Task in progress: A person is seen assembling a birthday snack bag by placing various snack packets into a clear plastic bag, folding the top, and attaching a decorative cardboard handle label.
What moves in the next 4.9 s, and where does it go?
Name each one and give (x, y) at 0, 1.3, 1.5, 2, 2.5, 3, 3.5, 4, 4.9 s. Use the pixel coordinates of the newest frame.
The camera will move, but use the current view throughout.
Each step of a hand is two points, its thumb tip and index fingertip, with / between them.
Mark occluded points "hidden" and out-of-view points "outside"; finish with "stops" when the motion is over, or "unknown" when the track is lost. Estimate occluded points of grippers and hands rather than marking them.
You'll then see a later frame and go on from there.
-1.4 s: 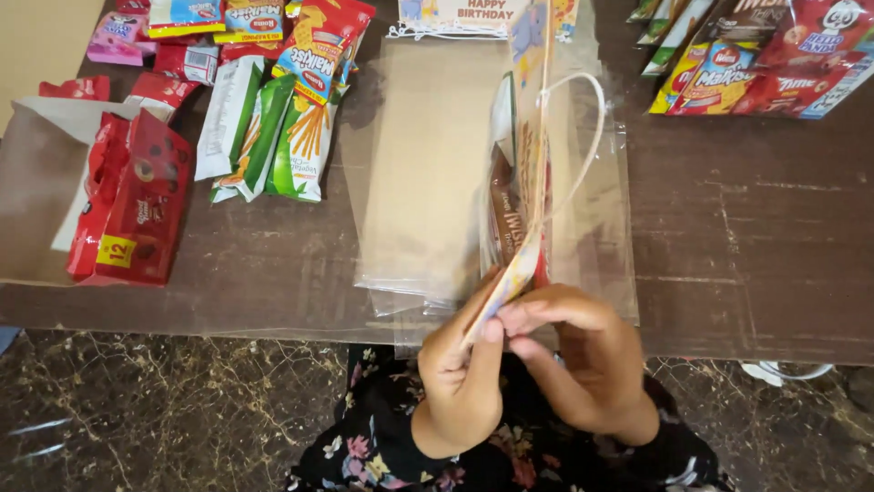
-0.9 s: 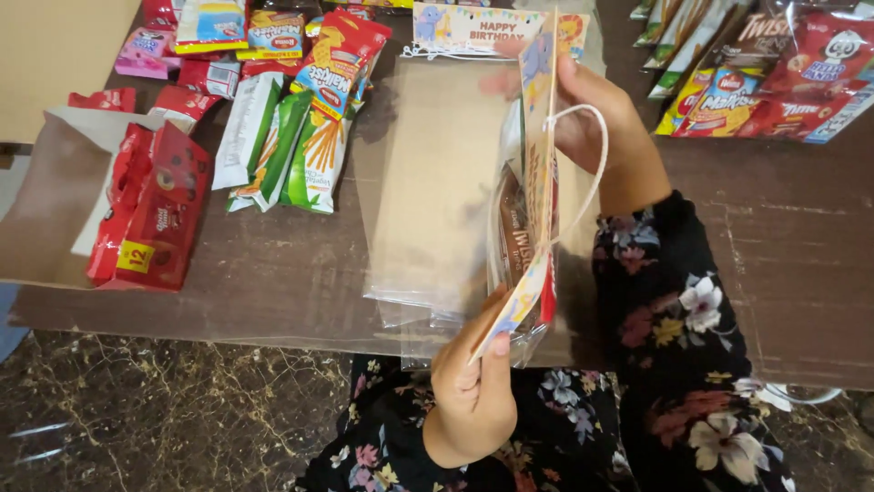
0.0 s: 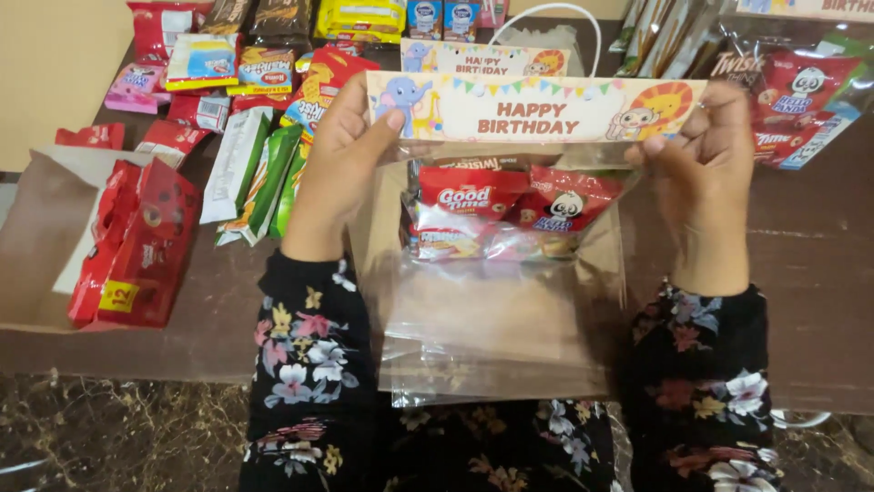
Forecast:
left hand: (404, 114)/(404, 84) (412, 132)/(418, 51) (416, 130)/(420, 66) (377, 111)/(397, 68) (369, 88)/(357, 111) (385, 112)/(385, 94) (388, 104)/(384, 104) (387, 103)/(381, 105) (397, 118)/(370, 118)
right hand: (644, 138)/(687, 105) (665, 161)/(655, 81) (667, 169)/(652, 95) (663, 148)/(651, 98) (665, 151)/(657, 98) (662, 148)/(653, 93) (710, 141)/(691, 92) (701, 134)/(690, 99) (700, 129)/(699, 98)

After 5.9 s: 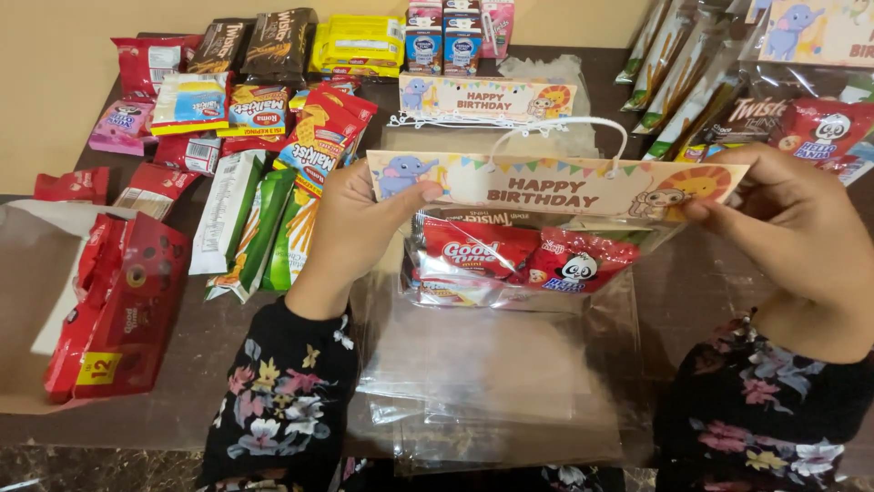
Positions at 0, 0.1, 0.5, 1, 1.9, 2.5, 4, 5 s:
clear snack-filled bag with Happy Birthday handle label: (533, 235) (533, 235) (532, 238) (538, 232) (534, 221) (529, 220) (864, 171) (833, 159)
left hand: (435, 187)/(428, 180) (436, 184)/(429, 177) (458, 202)/(441, 172) (462, 199)/(449, 175) (448, 187)/(438, 168) (437, 181)/(436, 160) (836, 114)/(832, 89) (800, 91)/(738, 46)
right hand: (698, 208)/(688, 186) (685, 213)/(677, 176) (671, 207)/(666, 195) (671, 193)/(663, 176) (618, 173)/(639, 153) (682, 161)/(668, 152) (816, 222)/(857, 211) (814, 225)/(850, 193)

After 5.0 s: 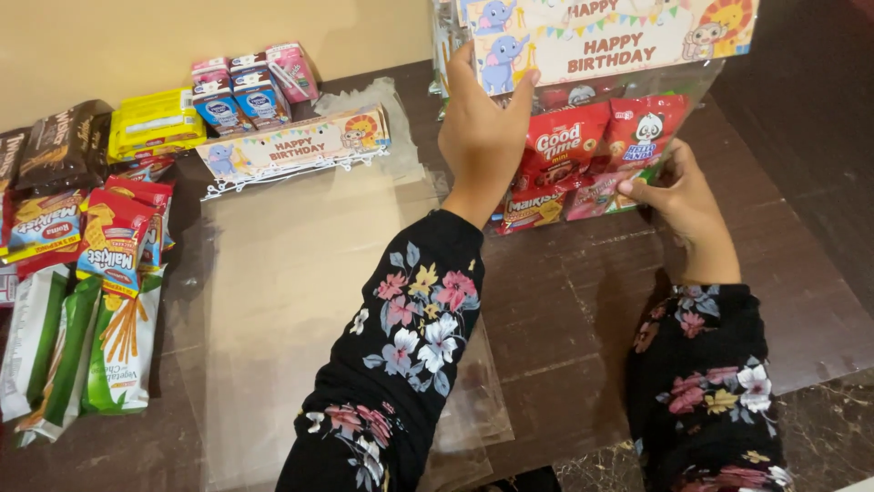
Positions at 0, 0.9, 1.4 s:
clear snack-filled bag with Happy Birthday handle label: (601, 126) (618, 136) (594, 136)
left hand: (532, 77)/(471, 47) (648, 111)/(648, 57) (578, 141)/(562, 68)
right hand: (622, 184)/(645, 146) (624, 184)/(640, 135) (615, 204)/(641, 143)

